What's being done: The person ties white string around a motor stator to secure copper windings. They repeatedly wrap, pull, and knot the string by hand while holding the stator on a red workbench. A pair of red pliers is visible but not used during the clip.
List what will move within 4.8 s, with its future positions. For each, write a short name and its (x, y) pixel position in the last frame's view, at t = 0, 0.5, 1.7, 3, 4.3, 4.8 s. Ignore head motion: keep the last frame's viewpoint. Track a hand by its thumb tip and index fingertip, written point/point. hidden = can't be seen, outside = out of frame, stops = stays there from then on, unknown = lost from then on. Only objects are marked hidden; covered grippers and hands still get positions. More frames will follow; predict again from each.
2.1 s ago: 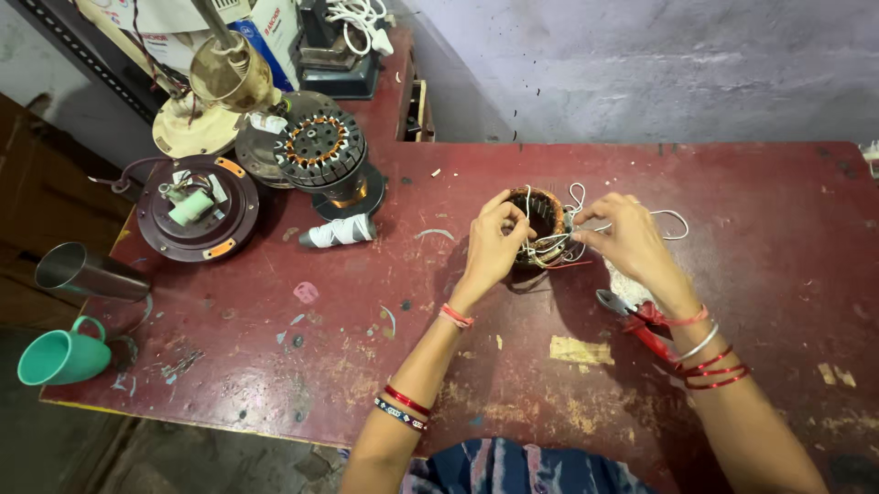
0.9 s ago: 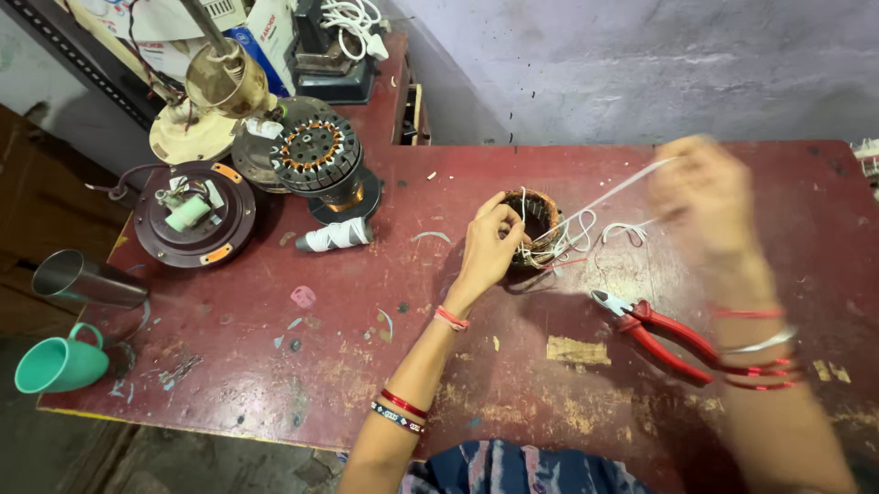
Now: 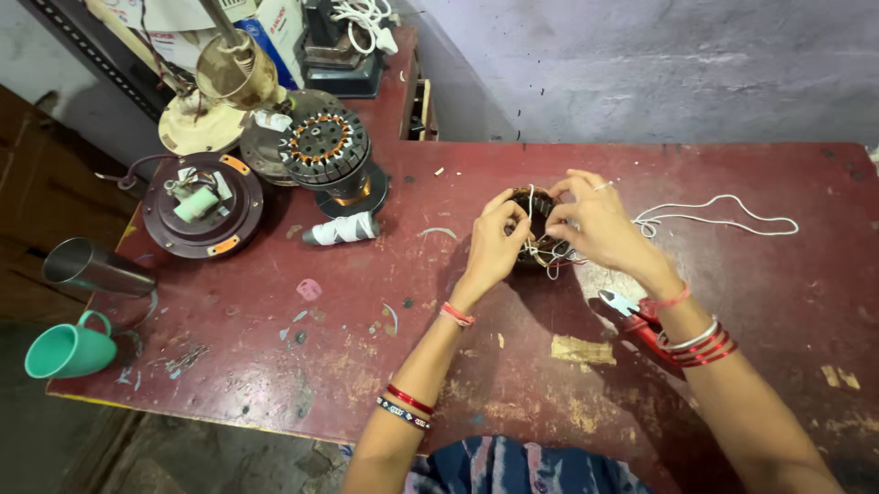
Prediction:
white string: (659, 211) (660, 201) (648, 210) (686, 217) (602, 216) (666, 213)
right hand: (551, 232)/(550, 224) (792, 124)/(782, 132) (702, 153)/(703, 135) (596, 197)/(599, 191) (639, 215)/(630, 214) (596, 226)/(590, 216)

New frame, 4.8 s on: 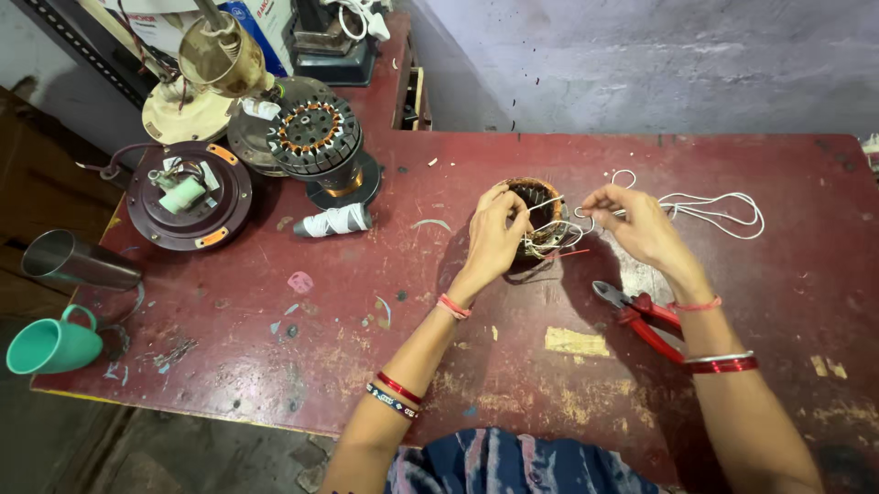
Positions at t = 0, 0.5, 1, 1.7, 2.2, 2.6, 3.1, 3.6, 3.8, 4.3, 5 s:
white string: (662, 206) (588, 213) (640, 203) (657, 206) (654, 204) (655, 204) (655, 207) (663, 212) (673, 211) (669, 203) (666, 195)
left hand: (524, 212)/(521, 217) (523, 212)/(521, 217) (525, 212)/(523, 218) (526, 213)/(523, 218) (536, 224)/(532, 219) (536, 221)/(532, 218) (531, 218)/(526, 217) (529, 218)/(526, 219) (531, 219)/(527, 218) (535, 226)/(530, 221) (535, 229)/(529, 224)
right hand: (592, 219)/(586, 208) (592, 216)/(594, 205) (748, 129)/(750, 142) (563, 243)/(571, 238) (581, 228)/(580, 220) (580, 224)/(578, 218) (562, 222)/(554, 214) (568, 229)/(564, 221) (582, 229)/(575, 221) (603, 243)/(599, 234) (604, 231)/(600, 223)

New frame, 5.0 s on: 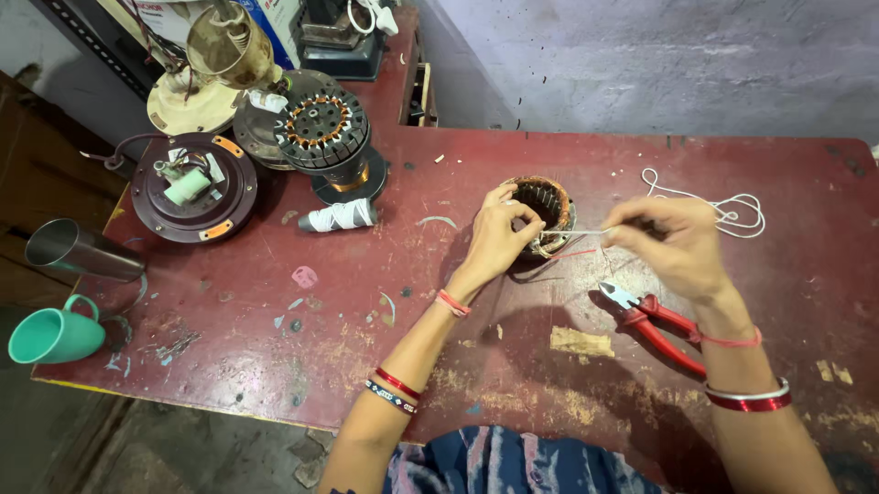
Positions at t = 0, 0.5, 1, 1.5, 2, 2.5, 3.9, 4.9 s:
white string: (673, 195) (606, 203) (678, 210) (661, 214) (667, 212) (674, 213) (667, 206) (660, 207)
left hand: (539, 227)/(533, 222) (532, 237)/(533, 229) (532, 235)/(532, 228) (531, 234)/(529, 224) (534, 237)/(536, 228) (541, 247)/(536, 229) (551, 261)/(540, 215) (546, 270)/(532, 232)
right hand: (610, 230)/(606, 222) (608, 194)/(602, 191) (586, 205)/(580, 205) (566, 246)/(558, 248) (592, 236)/(584, 237) (581, 126)/(579, 131) (566, 192)/(554, 202) (559, 195)/(550, 207)

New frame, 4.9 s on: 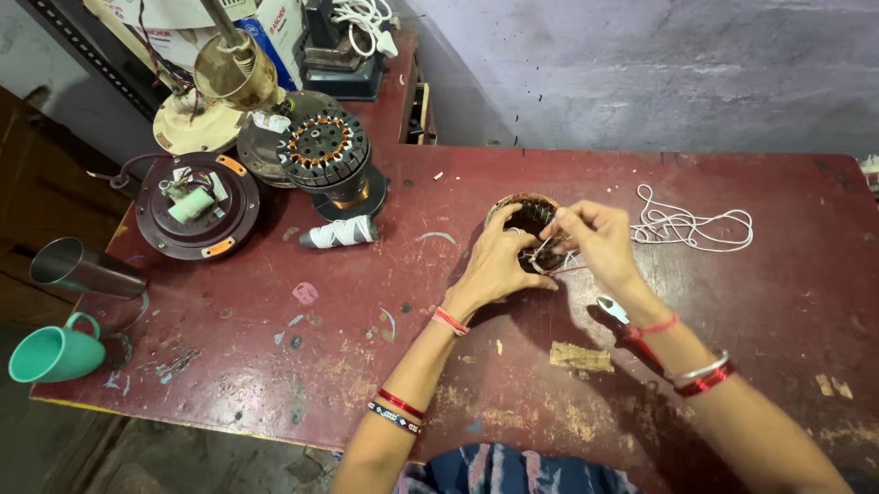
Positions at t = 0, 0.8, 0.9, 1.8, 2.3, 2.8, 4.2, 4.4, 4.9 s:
white string: (662, 225) (668, 228) (669, 227) (680, 229) (663, 222) (658, 220) (621, 231) stops
left hand: (549, 287)/(534, 249) (534, 278)/(536, 245) (525, 280)/(536, 246) (532, 242)/(528, 237) stops
right hand: (561, 212)/(552, 225) (552, 203)/(564, 206) (558, 205)/(567, 206) (569, 214)/(580, 210) (629, 270)/(616, 259) (614, 263)/(616, 256) (590, 290)/(606, 284) (591, 288)/(602, 284) (581, 293)/(588, 289)

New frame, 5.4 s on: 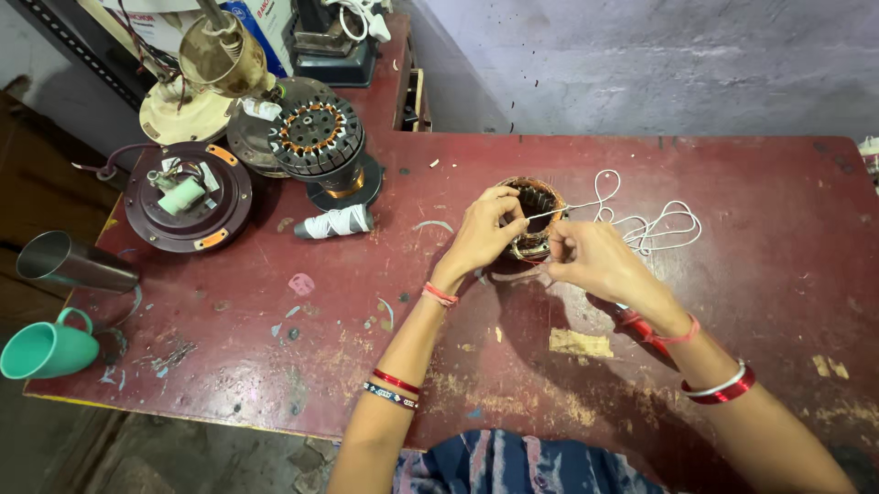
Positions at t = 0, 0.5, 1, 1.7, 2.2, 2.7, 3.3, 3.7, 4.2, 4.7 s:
white string: (610, 214) (609, 217) (622, 222) (604, 239) (623, 231) (579, 237) (556, 231) (547, 247) (567, 259) (566, 257)
right hand: (555, 268)/(565, 260) (541, 256)/(546, 247) (536, 237)/(543, 225) (540, 224)/(519, 227) (526, 215)/(524, 205) (600, 151)/(598, 141) (734, 163)/(761, 150) (514, 284)/(541, 273) (623, 249)/(623, 243) (597, 256)/(594, 246)

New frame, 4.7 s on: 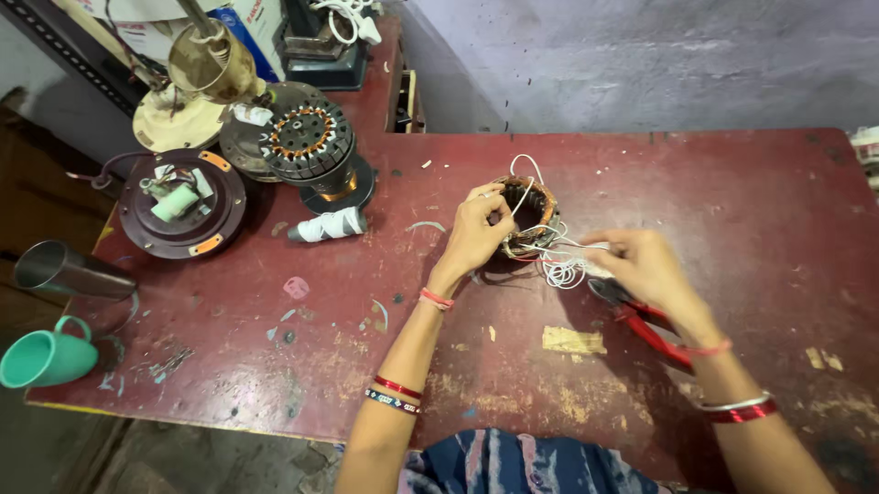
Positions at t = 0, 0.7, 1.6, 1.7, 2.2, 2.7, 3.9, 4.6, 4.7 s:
white string: (560, 255) (599, 233) (630, 238) (628, 236) (638, 237) (672, 198) (653, 167) (643, 212) (642, 234)
right hand: (591, 253)/(588, 243) (722, 201)/(733, 195) (734, 236)/(754, 224) (686, 229)/(702, 202) (551, 236)/(557, 223) (809, 167)/(826, 150) (540, 225)/(536, 221) (727, 181)/(732, 169) (681, 202)/(686, 185)

